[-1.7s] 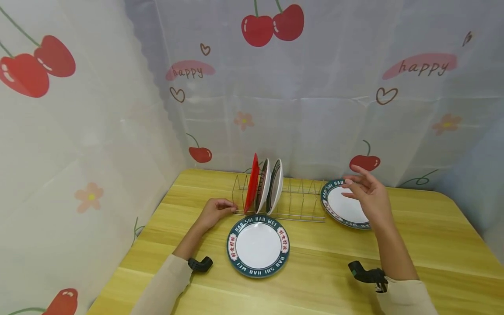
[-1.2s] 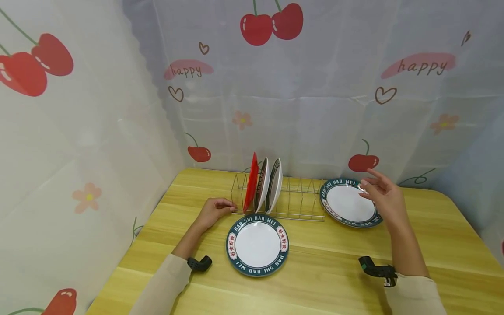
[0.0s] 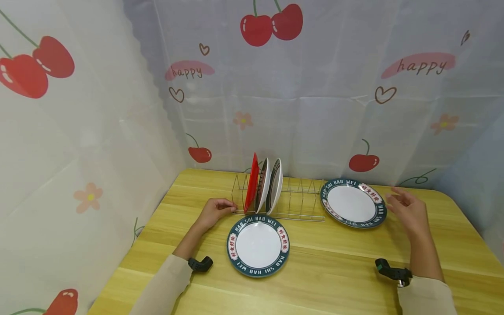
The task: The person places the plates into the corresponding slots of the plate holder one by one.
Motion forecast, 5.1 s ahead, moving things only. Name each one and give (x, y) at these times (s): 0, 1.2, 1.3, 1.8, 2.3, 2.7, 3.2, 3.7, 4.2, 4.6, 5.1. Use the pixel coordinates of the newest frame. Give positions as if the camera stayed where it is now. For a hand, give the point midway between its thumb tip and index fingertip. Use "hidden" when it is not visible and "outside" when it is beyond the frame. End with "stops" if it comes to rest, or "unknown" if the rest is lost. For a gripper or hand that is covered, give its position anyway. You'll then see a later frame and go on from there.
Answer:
large white plate with green lettered rim: (353, 203) (354, 203) (355, 203) (355, 197) (360, 195) (363, 188) (365, 179) (352, 177) (330, 181) (316, 184) (310, 184)
right hand: (391, 191) (380, 204) (380, 200) (383, 189) (389, 180) (395, 176) (403, 169) (388, 167) (360, 170) (344, 173) (335, 173)

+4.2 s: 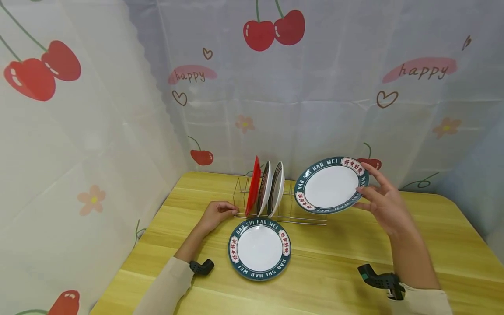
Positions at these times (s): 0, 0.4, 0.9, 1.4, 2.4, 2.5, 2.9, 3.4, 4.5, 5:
large white plate with green lettered rim: (332, 186) (318, 188) (312, 188) (300, 182) (288, 188) stops
right hand: (362, 174) (346, 177) (337, 177) (314, 162) (291, 167) (291, 167) (292, 169) (296, 185) (283, 233) (281, 247)

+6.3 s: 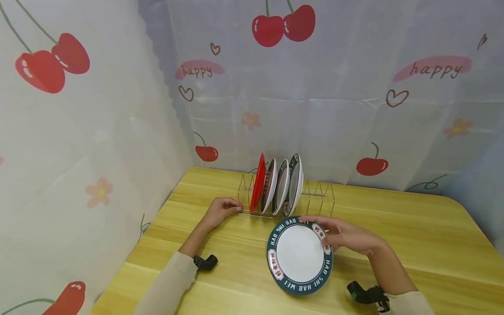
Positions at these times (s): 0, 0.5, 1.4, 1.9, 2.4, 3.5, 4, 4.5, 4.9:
small white plate with green lettered rim: (299, 255) (317, 241) (331, 193) (319, 184) (311, 182) (306, 187) stops
right hand: (312, 229) (331, 213) (355, 182) (333, 169) (319, 165) (312, 171) (316, 175) (340, 186) (333, 207)

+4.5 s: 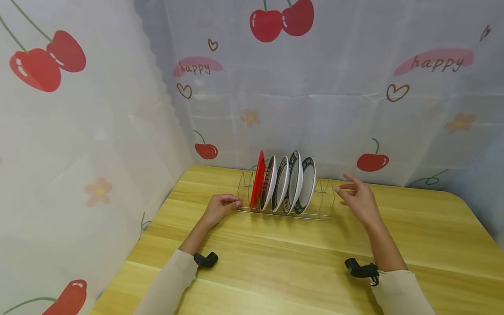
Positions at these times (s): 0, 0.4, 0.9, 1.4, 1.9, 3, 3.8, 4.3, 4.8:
large white plate with green lettered rim: (294, 181) (294, 181) (299, 183) (304, 184) (305, 183) (306, 181) stops
small white plate with green lettered rim: (306, 186) (306, 186) (313, 185) (319, 185) (319, 185) (323, 181) (328, 180) stops
metal wire plate rack: (285, 199) (285, 199) (290, 200) (296, 202) (296, 202) (293, 204) (293, 208) stops
left hand: (243, 203) (242, 203) (247, 213) (249, 211) (241, 185) (244, 193) (246, 180) (261, 166) (264, 168)
right hand: (340, 183) (334, 204) (338, 195) (350, 184) (328, 188) (329, 188) (348, 186) (321, 209) (319, 208)

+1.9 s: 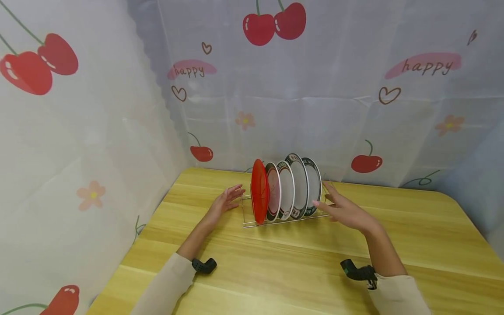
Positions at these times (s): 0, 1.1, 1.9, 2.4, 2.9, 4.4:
large white plate with green lettered rim: (298, 185) (300, 183) (303, 184) (303, 184) (304, 182) (302, 174)
small white plate with green lettered rim: (313, 187) (317, 183) (322, 182) (322, 182) (324, 183) (304, 159)
metal wire plate rack: (290, 204) (288, 206) (287, 211) (287, 211) (287, 212) (298, 221)
left hand: (236, 187) (239, 195) (241, 183) (256, 169) (259, 171) (268, 192)
right hand: (322, 190) (323, 190) (342, 188) (315, 211) (313, 210) (337, 197)

